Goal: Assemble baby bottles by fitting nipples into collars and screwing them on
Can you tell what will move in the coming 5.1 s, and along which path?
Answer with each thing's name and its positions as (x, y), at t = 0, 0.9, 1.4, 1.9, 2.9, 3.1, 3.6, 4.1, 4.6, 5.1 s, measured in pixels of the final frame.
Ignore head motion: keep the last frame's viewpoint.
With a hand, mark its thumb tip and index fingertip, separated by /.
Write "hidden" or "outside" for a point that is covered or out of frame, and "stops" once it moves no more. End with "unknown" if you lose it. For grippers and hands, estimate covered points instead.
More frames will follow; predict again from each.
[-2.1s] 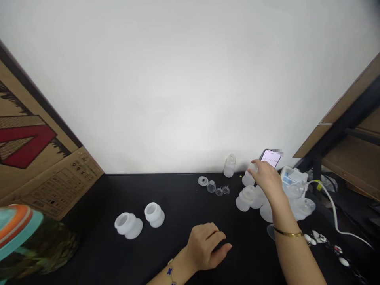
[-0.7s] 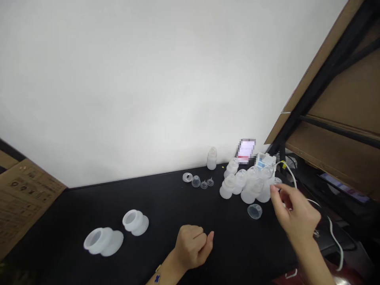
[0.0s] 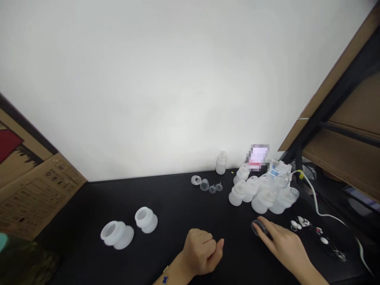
translucent white collar ring: (197, 180) (197, 180) (197, 180) (197, 180) (187, 187) (185, 193) (187, 194) (191, 193) (195, 192) (190, 192)
translucent white collar ring: (195, 181) (195, 181) (195, 181) (195, 181) (185, 189) (183, 195) stops
clear dome bottle cap: (258, 227) (227, 217) (226, 216) (230, 214) stops
left hand: (219, 240)/(211, 258) (213, 235)/(206, 253) (212, 233)/(205, 251) (208, 227)/(201, 246) (206, 222)/(200, 239) (206, 221)/(200, 238) (204, 217)/(198, 235) (203, 213)/(198, 231) (190, 196)/(188, 188) (193, 196)/(188, 187)
right hand: (260, 227)/(258, 219) (228, 216)/(228, 207) (226, 212)/(229, 202) (199, 184)/(200, 175) (188, 190)/(184, 184) (187, 197)/(180, 188) (187, 200)/(185, 190) (191, 199)/(188, 191) (194, 200)/(188, 182) (197, 197)/(186, 183)

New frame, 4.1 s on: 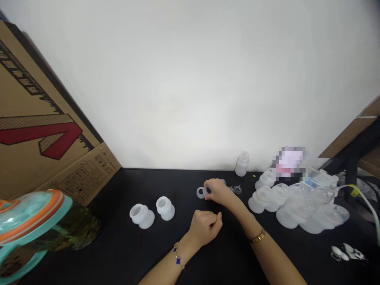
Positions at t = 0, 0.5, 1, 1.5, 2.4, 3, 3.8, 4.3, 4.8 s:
translucent white collar ring: (207, 191) (212, 191) (207, 190) (211, 196) stops
left hand: (219, 213)/(213, 230) (206, 194)/(205, 186) (210, 195)/(205, 184) (216, 202)/(210, 191) (218, 204)/(214, 191) (218, 203)/(214, 196) (215, 200)/(216, 201) (217, 202)/(212, 193) (218, 202)/(213, 194)
right hand: (207, 196)/(204, 189) (211, 198)/(205, 180) (213, 196)/(203, 180) (218, 202)/(214, 193) (218, 203)/(216, 193) (223, 200)/(217, 193) (219, 199)/(216, 196) (222, 199)/(220, 189) (225, 196)/(227, 183)

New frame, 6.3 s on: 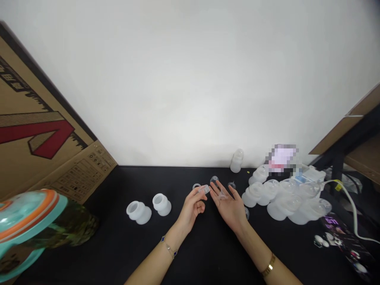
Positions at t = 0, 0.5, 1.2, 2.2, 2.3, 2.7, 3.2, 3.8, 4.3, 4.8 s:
translucent white collar ring: (204, 189) (205, 191) (207, 194) (207, 192) (207, 192) (206, 190) (217, 200) (220, 205) stops
clear silicone nipple: (222, 196) (223, 198) (223, 203) (221, 200) (222, 200) (223, 201) (221, 203) (220, 204) stops
left hand: (204, 190)/(206, 188) (204, 191)/(206, 189) (212, 201)/(206, 188) (210, 196)/(207, 187) (210, 196)/(207, 187) (207, 193)/(206, 186) (217, 207)/(216, 192) (219, 213)/(218, 196) (214, 206)/(219, 201) (213, 204)/(217, 203)
right hand: (227, 187)/(218, 181) (228, 187)/(220, 183) (228, 186)/(219, 181) (223, 202)/(221, 187) (222, 201)/(221, 187) (224, 196)/(218, 184) (224, 187)/(214, 183) (224, 188)/(214, 184) (220, 191)/(213, 187) (218, 193)/(212, 191)

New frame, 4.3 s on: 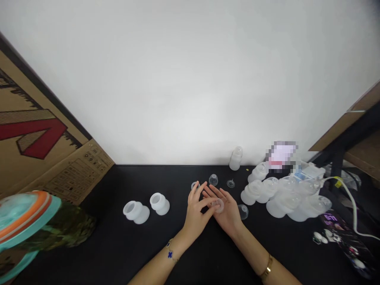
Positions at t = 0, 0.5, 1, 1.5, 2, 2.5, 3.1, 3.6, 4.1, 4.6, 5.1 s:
translucent white collar ring: (218, 206) (217, 204) (213, 199) (209, 197) (202, 198) (201, 195) (203, 200) (205, 201) (204, 202) (206, 204) (208, 198)
clear silicone nipple: (218, 205) (217, 204) (213, 198) (209, 195) (202, 196) (202, 194) (204, 199) (205, 201) (205, 202) (206, 204) (207, 195)
left hand: (213, 204)/(218, 200) (211, 202)/(216, 202) (206, 195)/(211, 194) (203, 192)/(204, 193) (200, 190)/(201, 192) (200, 191)/(202, 191) (202, 193)/(203, 195) (203, 194)/(204, 197) (203, 194)/(203, 196) (202, 194)/(201, 198) (199, 189)/(200, 196)
right hand: (219, 189)/(211, 186) (217, 192)/(211, 189) (214, 195)/(210, 193) (213, 197)/(208, 193) (215, 195)/(211, 192) (215, 195)/(212, 191) (214, 196)/(210, 193) (211, 199)/(207, 195) (210, 199)/(207, 196) (205, 203)/(203, 194) (209, 195)/(206, 200)

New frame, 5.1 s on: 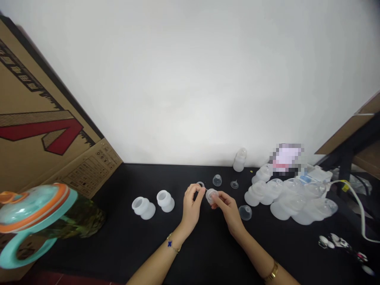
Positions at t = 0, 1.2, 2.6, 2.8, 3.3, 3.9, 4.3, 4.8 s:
left hand: (203, 188)/(204, 195) (211, 195)/(212, 193) (210, 195)/(212, 197) (210, 195)/(211, 197) (210, 196)/(211, 198) stops
right hand: (213, 194)/(210, 199) (213, 195)/(213, 191) (213, 195)/(211, 196) stops

